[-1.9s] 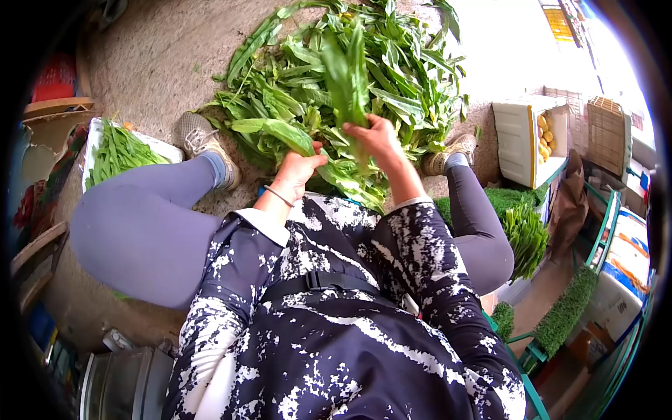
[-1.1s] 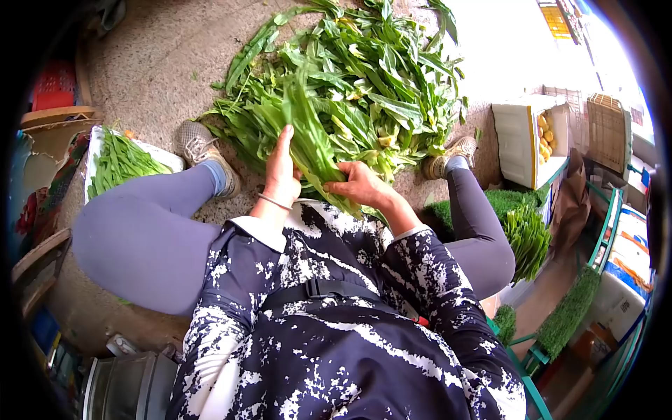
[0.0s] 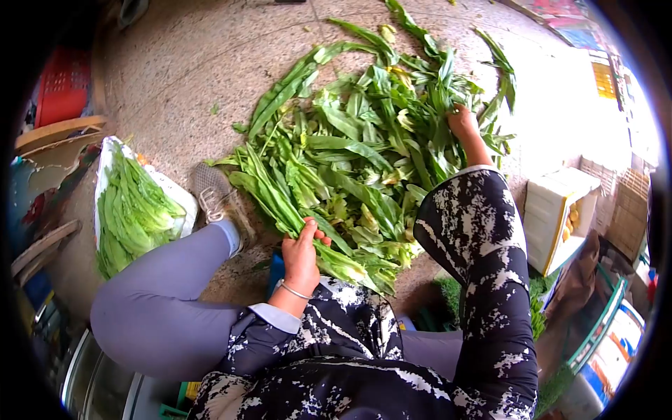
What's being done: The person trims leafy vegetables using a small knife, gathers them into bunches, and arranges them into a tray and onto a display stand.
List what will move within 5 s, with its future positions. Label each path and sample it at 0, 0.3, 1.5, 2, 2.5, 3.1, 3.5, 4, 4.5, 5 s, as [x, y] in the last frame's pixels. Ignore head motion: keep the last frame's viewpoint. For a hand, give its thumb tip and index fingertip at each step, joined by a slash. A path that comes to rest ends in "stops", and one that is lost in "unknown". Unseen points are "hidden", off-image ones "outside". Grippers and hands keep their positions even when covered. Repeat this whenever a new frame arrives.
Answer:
bunch of long lettuce leaves: [286, 210] [291, 221] [283, 229] [288, 231] [283, 226] [287, 222] [270, 210] [270, 205] [283, 225] [274, 236]
small green-handled knife: hidden hidden hidden [553, 241] hidden hidden hidden [345, 240] [345, 261] [343, 288]
lettuce leaf with browned stem: hidden hidden hidden [572, 202] [389, 234] [376, 238] hidden hidden hidden hidden
long green lettuce leaf: hidden hidden hidden hidden [388, 170] [388, 170] [389, 151] [354, 186] [404, 211] [411, 206]
left hand: [311, 221]/[313, 220] [314, 226]/[314, 224] [302, 226]/[300, 223] [302, 227]/[301, 224] [302, 225]/[298, 221] [306, 227]/[303, 223] [288, 218]/[287, 216] [288, 214]/[286, 209] [275, 205]/[280, 206] [277, 224]/[290, 224]
right hand: [446, 109]/[453, 103] [436, 139]/[442, 145] [442, 152]/[447, 160] [533, 219]/[533, 206] [379, 295]/[365, 271] [405, 152]/[421, 154] [377, 195]/[387, 196] [349, 246]/[358, 244] [419, 265]/[419, 257] [358, 256]/[350, 263]

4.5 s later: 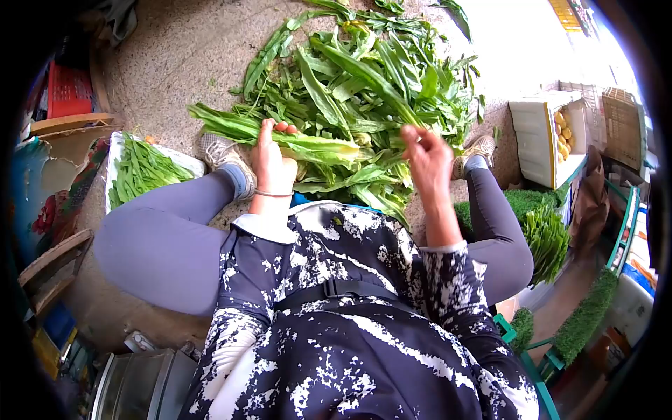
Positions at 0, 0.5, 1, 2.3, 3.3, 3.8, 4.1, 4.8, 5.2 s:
bunch of long lettuce leaves: [278, 139] [268, 131] [304, 99] [366, 115] [550, 253] hidden hidden hidden hidden
small green-handled knife: [342, 169] [342, 180] [386, 166] [376, 136] hidden hidden [561, 239] [542, 220] [544, 216]
left hand: [269, 120]/[273, 122] [270, 118]/[282, 120] [318, 122]/[319, 127] [327, 119]/[373, 133] [339, 155]/[339, 154] [335, 155]/[335, 154] [342, 158]/[342, 157] [352, 160]/[350, 160] [356, 157]/[353, 160]
right hand: [405, 127]/[406, 133] [347, 140]/[343, 152] [387, 136]/[380, 136] [378, 152]/[381, 146] [549, 271]/[561, 263] [576, 245]/[576, 248] [560, 241]/[560, 238] [541, 221]/[541, 217] [554, 221]/[555, 215]

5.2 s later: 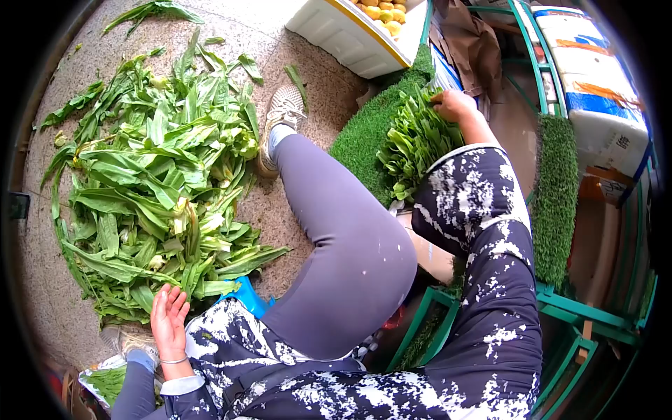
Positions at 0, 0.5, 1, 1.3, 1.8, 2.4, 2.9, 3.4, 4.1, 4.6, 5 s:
small green-handled knife: [416, 113] [419, 100] [406, 73] [398, 75] [382, 78] [356, 85] hidden hidden hidden hidden hidden
handful of trimmed lettuce: hidden hidden hidden hidden hidden hidden hidden [124, 408] [123, 409] [118, 393] [121, 404]
left hand: [161, 293]/[168, 285] [166, 282]/[171, 277] [166, 284]/[171, 278] [166, 284]/[171, 278] [166, 283]/[171, 277] [162, 288]/[168, 279] [154, 296]/[160, 290] [153, 284]/[160, 288] [134, 401]/[139, 411] [135, 390]/[141, 394] [137, 400]/[140, 398]
right hand: [435, 108]/[432, 99] [419, 105]/[416, 97] [406, 76]/[405, 63] [417, 112]/[414, 100] [414, 106]/[411, 104] [344, 89]/[356, 90] [304, 187]/[300, 183] [305, 179]/[302, 179] [269, 181]/[271, 177] [177, 256]/[171, 247] [183, 254]/[177, 240]

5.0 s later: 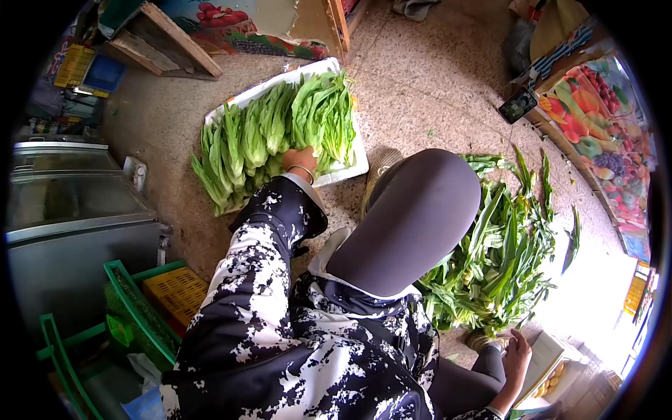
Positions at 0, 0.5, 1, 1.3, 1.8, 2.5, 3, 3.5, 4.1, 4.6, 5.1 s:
small green-handled knife: hidden hidden hidden [528, 341] [547, 347] [555, 344] hidden hidden [497, 327] [546, 309] hidden
small lettuce sprig: hidden hidden [311, 138] [449, 81] [550, 314] [536, 328] [524, 242] [493, 274] [463, 316] [550, 283] outside
left hand: [310, 148]/[309, 152] [303, 156]/[291, 157] [314, 157]/[313, 156] [423, 149]/[442, 153] [514, 335]/[518, 329] [500, 342]/[503, 339] [512, 293]/[515, 290] [514, 300]/[516, 287] [476, 328]/[478, 325] [477, 311]/[488, 300] [468, 322]/[478, 314]
right hand: [514, 340]/[513, 332] [515, 338]/[514, 329] [517, 337]/[518, 327] [524, 335]/[529, 326] [561, 344]/[553, 321] [562, 332]/[564, 324] [535, 321]/[530, 309] [539, 321]/[541, 296] [488, 332]/[492, 315] [540, 316]/[546, 309] outside

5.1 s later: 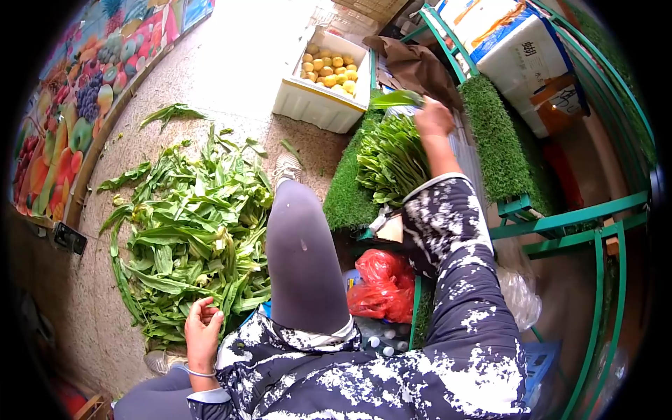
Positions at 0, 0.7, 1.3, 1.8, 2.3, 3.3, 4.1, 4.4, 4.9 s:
small green-handled knife: hidden hidden hidden hidden hidden [203, 282] [306, 150] hidden hidden
small green-handled knife: hidden hidden hidden hidden [419, 209] [164, 305] [313, 133] hidden hidden
left hand: [220, 315]/[211, 301] [236, 317]/[227, 305] [241, 322]/[231, 307] [249, 321]/[239, 305] [250, 324]/[239, 308] [169, 316]/[165, 301] [194, 319]/[188, 313] [206, 329]/[201, 320] [220, 331]/[214, 320]
right hand: [424, 108]/[425, 100] [434, 143]/[440, 143] [405, 185]/[408, 194] [393, 208]/[395, 211] [401, 209]/[413, 213] [198, 291]/[196, 282] [321, 143]/[323, 151] [490, 128]/[490, 131] [466, 186]/[469, 189]

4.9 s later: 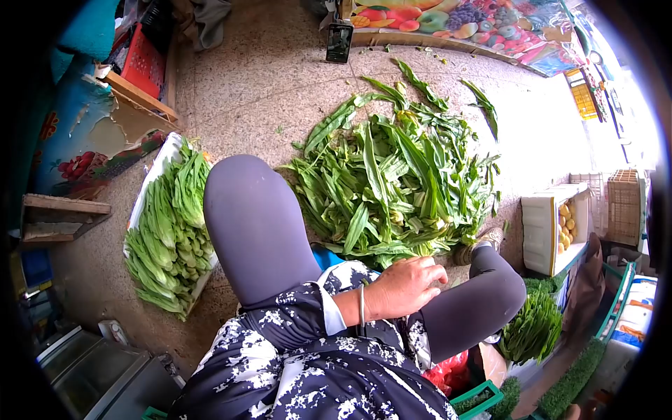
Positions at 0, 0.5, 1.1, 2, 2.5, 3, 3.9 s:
left hand: [437, 291]/[441, 281] [435, 295]/[439, 284] [424, 294]/[430, 281] [426, 302]/[429, 288] [424, 303]/[430, 288] stops
right hand: [537, 381]/[534, 383] [600, 367]/[601, 372] [510, 269]/[510, 269] [497, 252]/[497, 250] stops

